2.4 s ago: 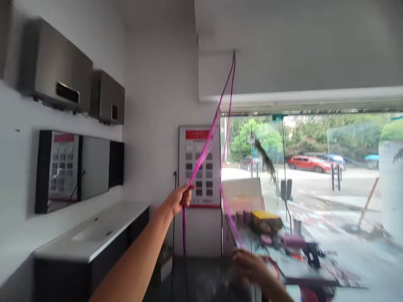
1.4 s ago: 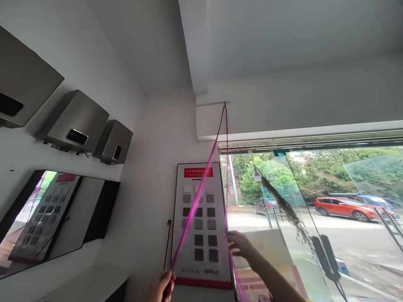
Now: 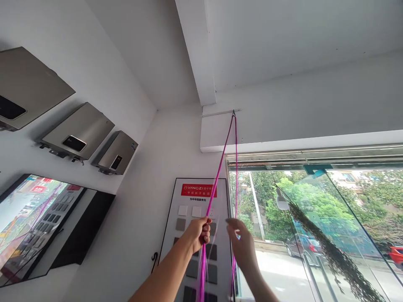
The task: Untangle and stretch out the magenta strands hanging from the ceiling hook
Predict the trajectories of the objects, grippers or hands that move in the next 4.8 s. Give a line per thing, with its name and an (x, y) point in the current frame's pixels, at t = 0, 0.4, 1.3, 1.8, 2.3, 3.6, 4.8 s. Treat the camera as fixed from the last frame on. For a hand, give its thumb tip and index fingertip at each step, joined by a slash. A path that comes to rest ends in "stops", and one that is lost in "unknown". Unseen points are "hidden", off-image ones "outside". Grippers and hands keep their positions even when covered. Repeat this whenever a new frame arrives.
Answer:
bundle of magenta strands: (209, 208) (215, 210) (221, 204) (228, 206) (231, 205) (234, 203) (233, 199)
left hand: (207, 217)/(210, 222) (210, 227)/(213, 235) (222, 195)/(226, 200) (212, 208)/(213, 211) (229, 185)/(228, 188) unknown
right hand: (227, 226)/(224, 223) (224, 194)/(215, 196) (241, 206)/(240, 203) (224, 196)/(223, 201) (225, 204)/(225, 211) (233, 207)/(230, 210) (262, 216)/(255, 218)

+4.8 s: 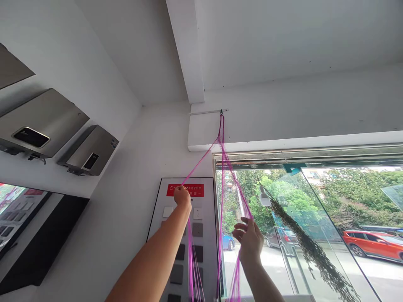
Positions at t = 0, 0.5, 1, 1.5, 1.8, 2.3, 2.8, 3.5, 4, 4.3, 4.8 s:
bundle of magenta strands: (220, 200) (221, 206) (182, 192) (193, 201) (221, 212) (233, 209) (232, 206) (236, 205) (224, 207) (221, 205) (212, 207)
right hand: (249, 216)/(242, 219) (216, 221)/(212, 228) (250, 221)/(243, 226) (235, 222)/(228, 225) (214, 231)/(208, 238) (233, 250)/(222, 259) unknown

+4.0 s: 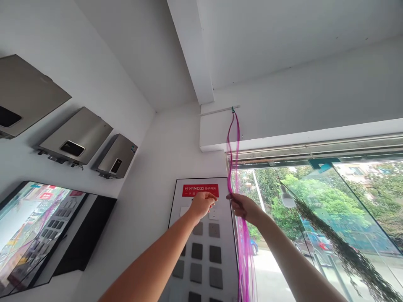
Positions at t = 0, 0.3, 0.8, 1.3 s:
bundle of magenta strands: (238, 206) (235, 204) (225, 206) (223, 212)
left hand: (214, 201)/(218, 202) (211, 198)/(214, 199) (225, 188)/(229, 196) (223, 216)/(229, 221)
right hand: (234, 193)/(234, 196) (230, 197)/(228, 200) (222, 211)/(219, 216) (227, 237)/(222, 243)

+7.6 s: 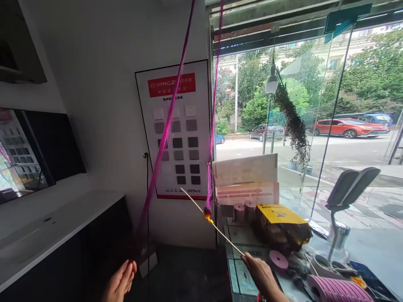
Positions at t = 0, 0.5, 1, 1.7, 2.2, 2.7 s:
bundle of magenta strands: (165, 138) (156, 140) (174, 138) (206, 148) (203, 142) (218, 154)
thin wooden stick with yellow clips: (213, 223) (218, 261) (225, 267) (218, 263) (219, 263) (228, 288)
left hand: (134, 266)/(134, 265) (135, 226)/(135, 231) (159, 201)/(159, 199) (198, 240)/(200, 243) (206, 245)/(207, 258) (222, 241)/(216, 246)
right hand: (244, 258)/(245, 263) (263, 275)/(268, 283) (280, 292)/outside (279, 301)/outside (225, 261)/(218, 259) (223, 275)/(222, 274)

